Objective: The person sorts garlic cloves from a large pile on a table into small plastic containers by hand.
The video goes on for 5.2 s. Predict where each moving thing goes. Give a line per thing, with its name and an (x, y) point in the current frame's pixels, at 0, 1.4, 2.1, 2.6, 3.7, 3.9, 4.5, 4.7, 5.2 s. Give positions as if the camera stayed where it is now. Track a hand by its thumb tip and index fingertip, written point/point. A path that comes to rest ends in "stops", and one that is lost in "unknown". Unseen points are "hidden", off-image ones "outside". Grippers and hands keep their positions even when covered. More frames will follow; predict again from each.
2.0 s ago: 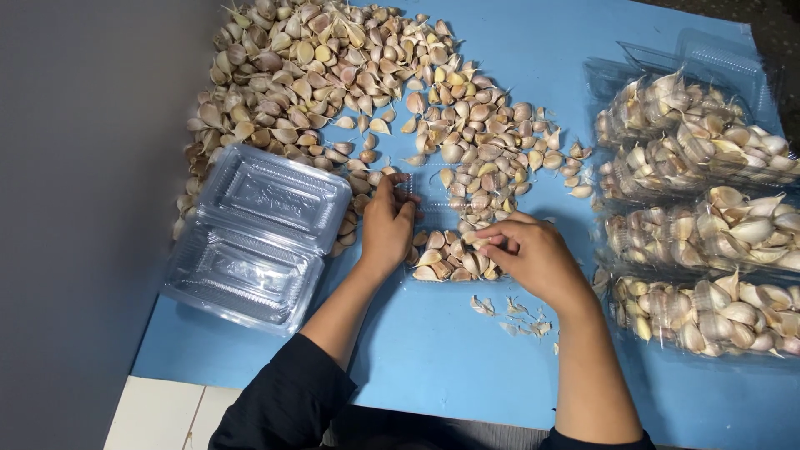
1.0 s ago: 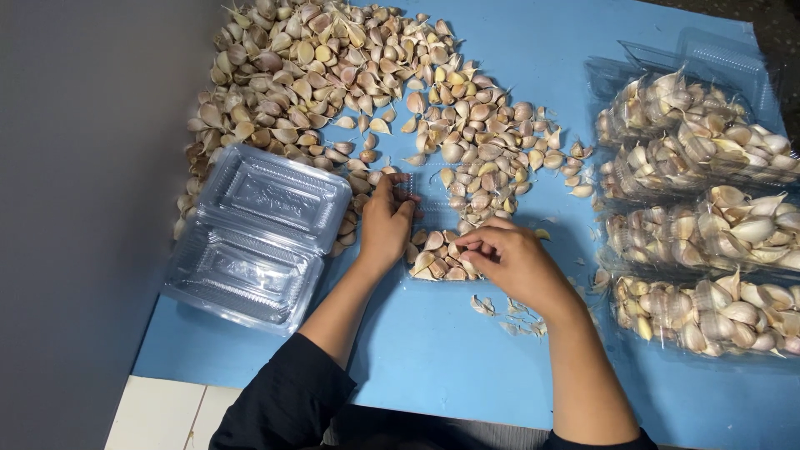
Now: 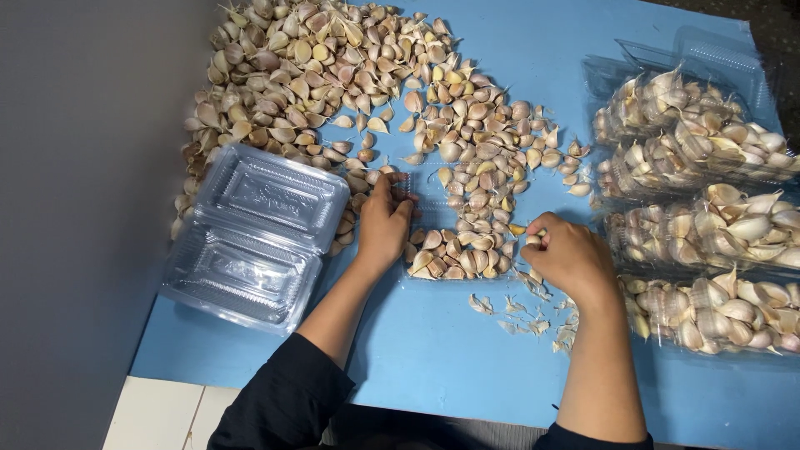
pinkish white garlic clove: (534, 241) (536, 274) (530, 262) (501, 257) (495, 255) stops
right hand: (529, 248)/(531, 241) (537, 257)/(540, 250) (530, 268)/(533, 264) (508, 254)/(504, 247) (503, 257)/(503, 256) (496, 263)/(501, 258) (502, 259)/(501, 252) (510, 255)/(510, 249) (518, 257)/(514, 241)

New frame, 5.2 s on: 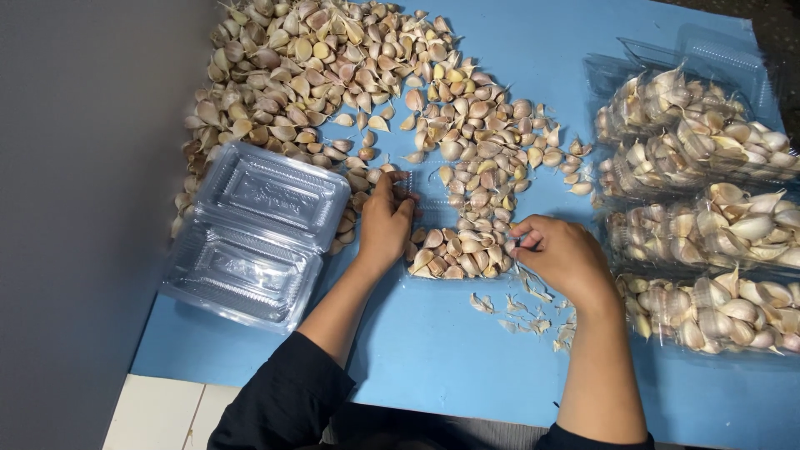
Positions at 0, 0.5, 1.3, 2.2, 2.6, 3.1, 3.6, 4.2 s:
handful of garlic cloves: hidden hidden (501, 176) (501, 176) (500, 172) (522, 219) (517, 223) (545, 231)
left hand: (405, 204)/(406, 180) (406, 203)/(407, 179) (406, 204)/(409, 179) (396, 201)/(400, 182) (389, 197)/(395, 182) (402, 195)/(399, 175) (396, 200)/(400, 181) (395, 201)/(399, 184)
right hand: (518, 256)/(514, 240) (526, 245)/(528, 235) (504, 238)/(497, 226) (511, 160)/(504, 142) (486, 184)/(492, 164) (523, 230)/(515, 208) (519, 231)/(511, 210) (515, 231)/(510, 199)

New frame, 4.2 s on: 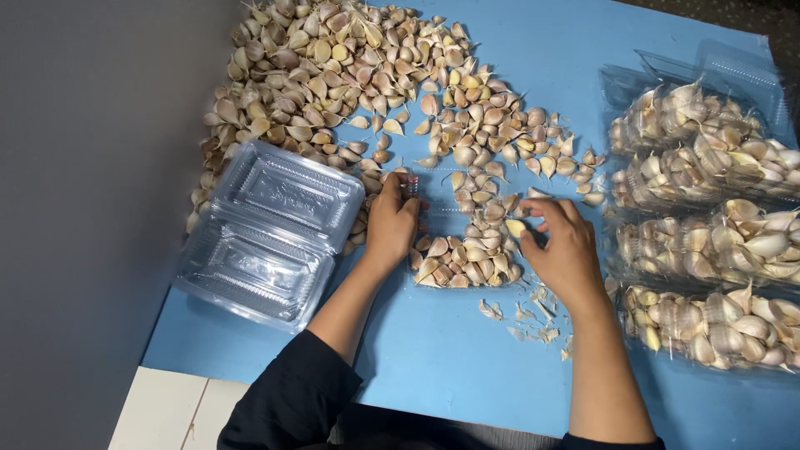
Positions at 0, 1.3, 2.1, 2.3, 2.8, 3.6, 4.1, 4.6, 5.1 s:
white garlic clove: (534, 221) (469, 244) (451, 252) (453, 253) (454, 242) hidden hidden hidden hidden
right hand: (527, 238)/(524, 207) (494, 240)/(490, 232) (453, 259)/(447, 240) (455, 265)/(453, 247) (466, 245)/(462, 241) (510, 228)/(491, 220) (518, 248)/(516, 234) (516, 247)/(516, 231) (529, 228)/(533, 224)

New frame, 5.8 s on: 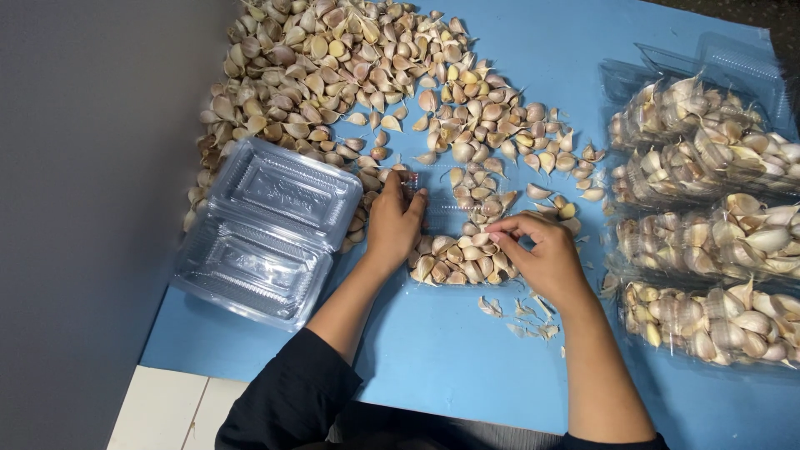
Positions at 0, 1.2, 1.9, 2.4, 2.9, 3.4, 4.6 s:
right hand: (495, 236)/(488, 229) (523, 274)/(520, 260) (527, 268)/(528, 250) (525, 239)/(524, 229) (540, 240)/(540, 234) (527, 251)/(530, 238) (550, 284)/(570, 263)

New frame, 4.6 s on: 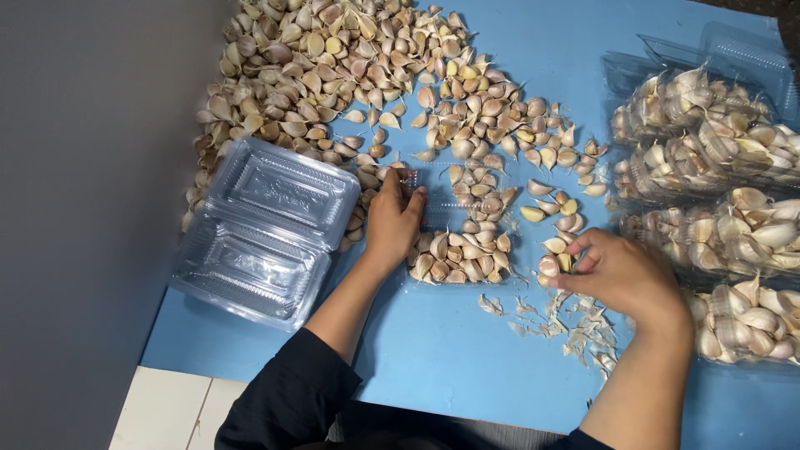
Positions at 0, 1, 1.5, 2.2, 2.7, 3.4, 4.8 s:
clear plastic clamshell container with garlic: (462, 246) (462, 247) (462, 246) (461, 246) (463, 247) (483, 225) (750, 85)
plump cream garlic clove: (555, 245) (528, 231) (469, 254) (463, 258) hidden hidden hidden
left hand: (420, 190)/(406, 193) (417, 191)/(411, 179) (418, 191)/(412, 180) (408, 183)/(414, 178) (411, 200)/(400, 194) (425, 203)/(422, 187) (686, 66)/(666, 49)
right hand: (551, 281)/(572, 260) (527, 241)/(531, 227) (480, 270)/(473, 248) (466, 266)/(463, 257) (523, 235)/(527, 233) (532, 229)/(532, 202) (789, 112)/(799, 88)

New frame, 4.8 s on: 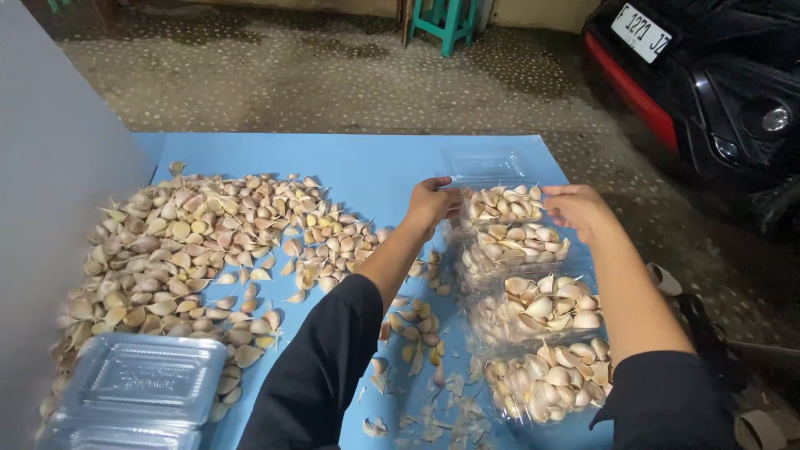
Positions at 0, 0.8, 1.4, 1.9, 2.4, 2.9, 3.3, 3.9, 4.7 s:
bunch of loose garlic cloves: (365, 244) (365, 244) (365, 244) (365, 244) (365, 244) (380, 259) (369, 251) (328, 310) (352, 325)
left hand: (462, 195)/(451, 183) (461, 198)/(446, 189) (469, 197)/(448, 192) (418, 192)/(407, 197) (347, 318)/(325, 296) (298, 337)/(284, 309) (305, 330)/(285, 304) (288, 321)/(275, 297) (294, 321)/(276, 297)
right hand: (543, 206)/(545, 189) (546, 206)/(544, 191) (543, 202)/(541, 188) (557, 184)/(558, 176) (369, 286)/(381, 259) (388, 272)/(394, 257) (378, 257)/(379, 240) (322, 301)/(306, 292) (384, 273)/(394, 258)

